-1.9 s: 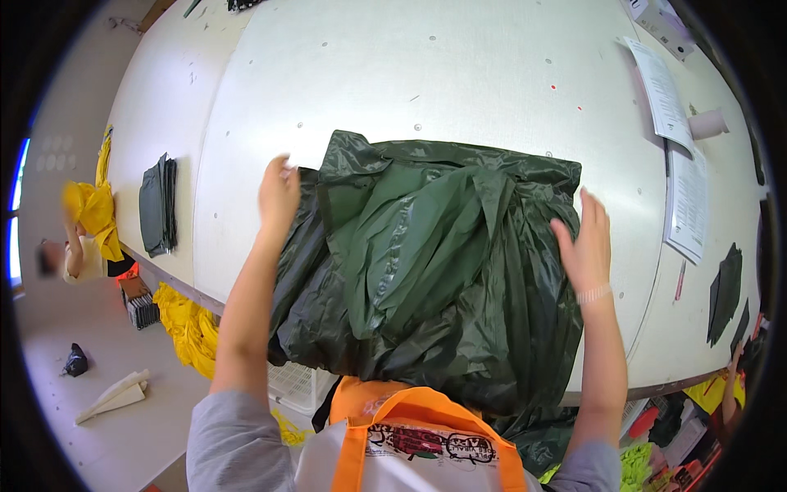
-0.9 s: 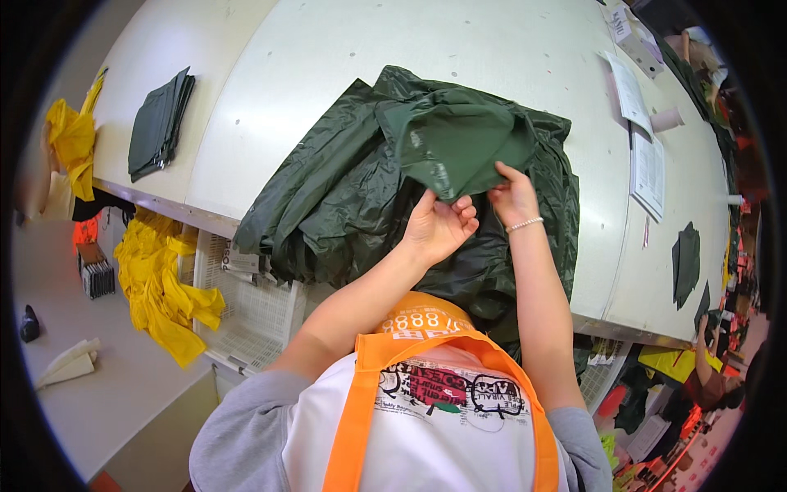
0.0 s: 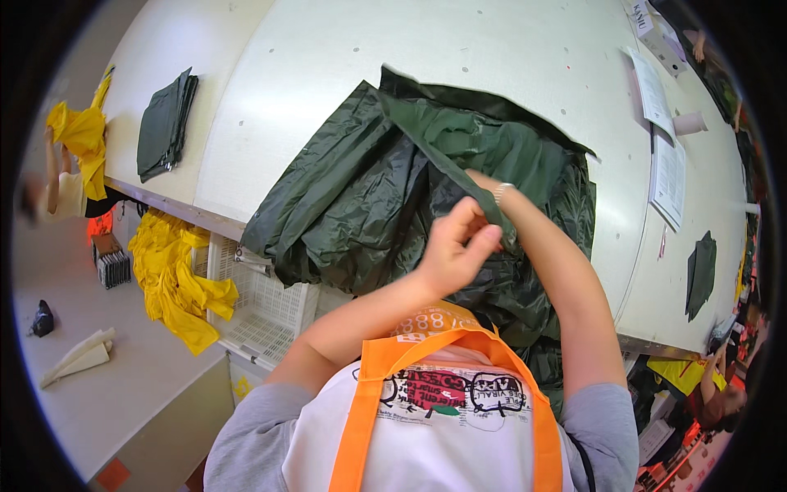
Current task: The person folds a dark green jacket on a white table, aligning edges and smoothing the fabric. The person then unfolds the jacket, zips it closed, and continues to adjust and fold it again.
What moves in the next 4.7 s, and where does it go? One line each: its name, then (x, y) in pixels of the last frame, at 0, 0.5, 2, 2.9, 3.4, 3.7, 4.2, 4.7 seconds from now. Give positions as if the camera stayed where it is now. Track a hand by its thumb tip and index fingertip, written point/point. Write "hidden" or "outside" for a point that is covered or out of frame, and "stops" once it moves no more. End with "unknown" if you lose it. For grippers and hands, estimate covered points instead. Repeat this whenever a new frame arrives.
dark green jacket: (424, 197) (449, 204) (449, 200) (488, 192) (472, 185) (459, 180) (451, 178) (452, 177)
pink thread snips: (663, 242) (663, 242) (663, 242) (657, 255) (643, 209) (572, 112) (502, 105) (497, 103)
left hand: (487, 226)/(486, 218) (410, 134)/(390, 131) (371, 107)/(371, 122) (448, 121)/(446, 102) (471, 121)/(471, 114) (475, 113)/(472, 111) (476, 109)/(476, 108) (477, 105)/(474, 104)
right hand: (463, 192)/(462, 192) (562, 196)/(559, 196) (556, 181)/(550, 190) (666, 265)/(669, 269) (642, 212)/(635, 208) (580, 131)/(574, 123) (499, 120)/(503, 121) (495, 119)/(498, 120)

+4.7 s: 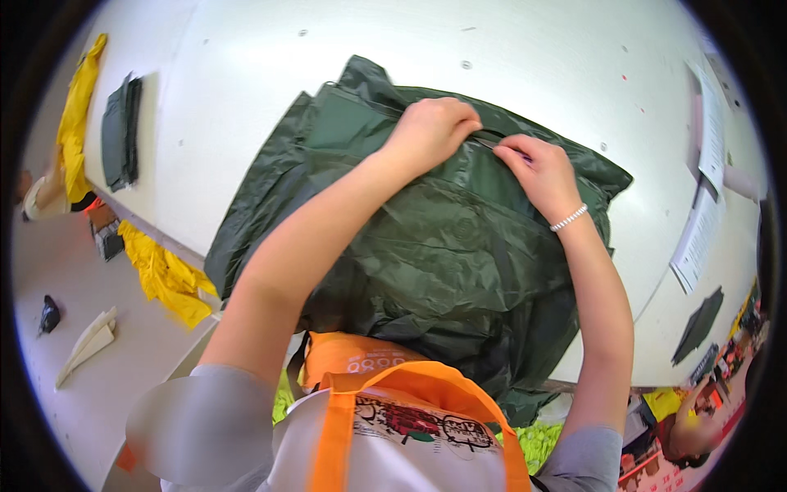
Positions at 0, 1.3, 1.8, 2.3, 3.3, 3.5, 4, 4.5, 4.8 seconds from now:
dark green jacket: (424, 234) (425, 242) (414, 241) (423, 237) (420, 241) (414, 247) (415, 244) (421, 249) (423, 248)
pink thread snips: (504, 149) (632, 305) stops
left hand: (476, 127)/(473, 122) (364, 210)/(342, 182) (450, 224)/(477, 203) (455, 221)/(476, 208) (430, 268)/(450, 248) (419, 263)/(432, 248) (433, 255)/(444, 240) (439, 239)/(448, 223) (441, 195)/(447, 186)
right hand: (500, 152)/(506, 149) (550, 260)/(562, 244) (477, 254)/(480, 219) (463, 303)/(496, 260) (465, 239)/(486, 241) (465, 250)/(486, 243) (464, 223)/(472, 223) (462, 215)/(466, 211) (461, 221)/(464, 211)

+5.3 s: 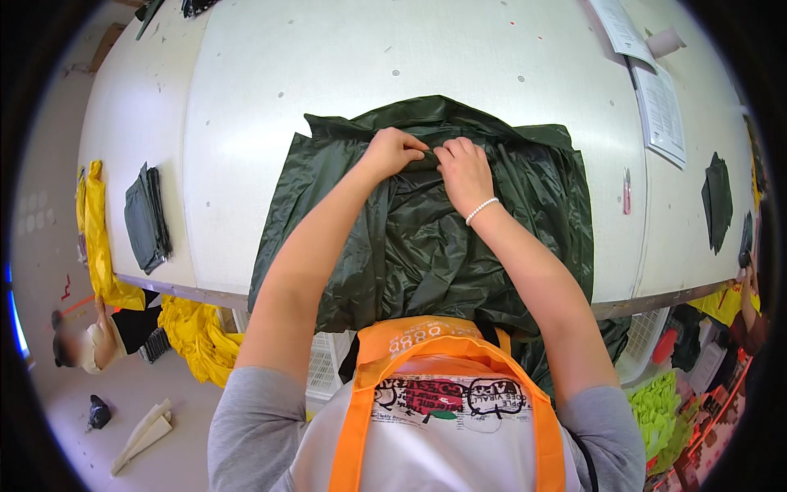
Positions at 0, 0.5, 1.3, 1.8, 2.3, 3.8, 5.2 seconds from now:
dark green jacket: (424, 219) (429, 217) (432, 212) (439, 210) (432, 209) (463, 203) (445, 218)
pink thread snips: (626, 192) (626, 192) (626, 192) (626, 192) (626, 192) (626, 192) (601, 161)
left hand: (422, 157)/(423, 148) (427, 135)/(416, 122) (372, 103)/(373, 99) (378, 99)/(378, 96) (388, 118)/(388, 115) (505, 120)/(498, 113) (341, 152)/(342, 148)
right hand: (441, 164)/(441, 156) (444, 153)/(442, 136) (442, 119)/(441, 117) (428, 133)/(397, 111) (422, 138)/(410, 129) (513, 117)/(515, 112) (596, 168)/(601, 163)

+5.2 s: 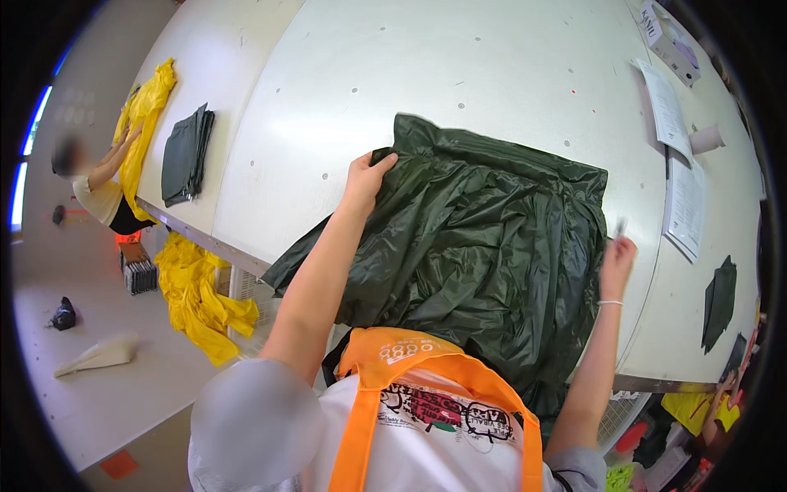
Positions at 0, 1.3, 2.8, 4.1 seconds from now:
dark green jacket: (467, 246) (422, 260) (421, 271) (417, 281)
pink thread snips: (619, 236) (431, 190) (446, 191) (405, 200)
left hand: (395, 157)/(396, 155) (398, 168)/(408, 168) (414, 184)/(419, 179) (418, 194)/(411, 184)
right hand: (612, 240)/(618, 237) (431, 187)/(445, 176) (453, 170)/(458, 173) (438, 194)/(436, 176)

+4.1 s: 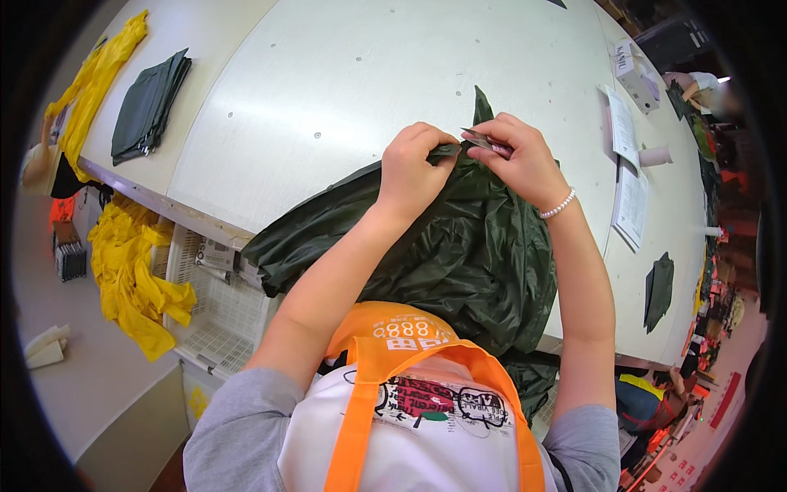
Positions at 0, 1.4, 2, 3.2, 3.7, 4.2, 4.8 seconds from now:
dark green jacket: (443, 234) (440, 242) (458, 220) (491, 224) (457, 221) (472, 356) (518, 480)
pink thread snips: (487, 143) (483, 151) (604, 174) (613, 248) (616, 270) stops
left hand: (452, 152)/(450, 141) (455, 161)/(460, 151) (401, 114)/(382, 90) (506, 222)/(481, 223) (509, 217)/(508, 219) (531, 457)/(537, 448) outside/(541, 483)
right hand: (474, 153)/(474, 138) (486, 154)/(505, 151) (596, 171)/(598, 178) (606, 251)/(613, 252) (516, 258)/(507, 248) (489, 290)/(496, 283) outside

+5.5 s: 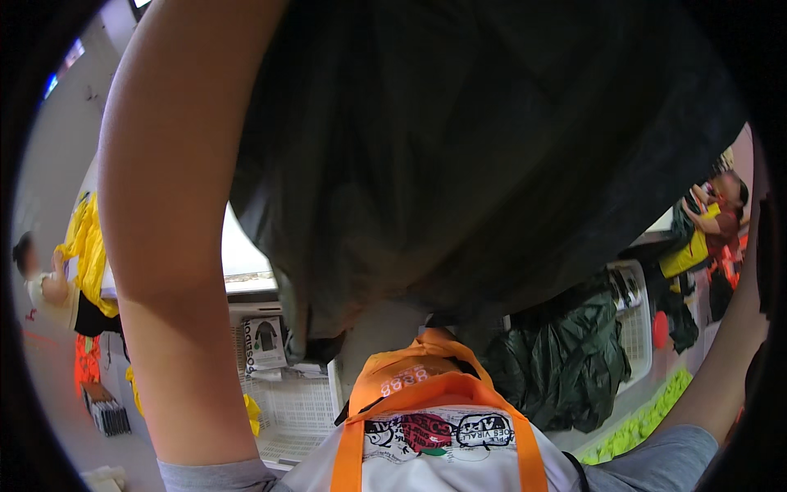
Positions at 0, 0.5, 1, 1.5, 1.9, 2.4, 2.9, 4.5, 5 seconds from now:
dark green jacket: (467, 154) (426, 107) (396, 179) (412, 169) (417, 191) (415, 186) (416, 194) (424, 199) (426, 200)
right hand: (700, 156)/(702, 130) outside (483, 248)/(486, 220) (480, 201)/(484, 180) (438, 237)/(447, 240) (442, 230)/(443, 234) (472, 245)/(475, 237) (465, 238)/(469, 230) (460, 242)/(463, 236)

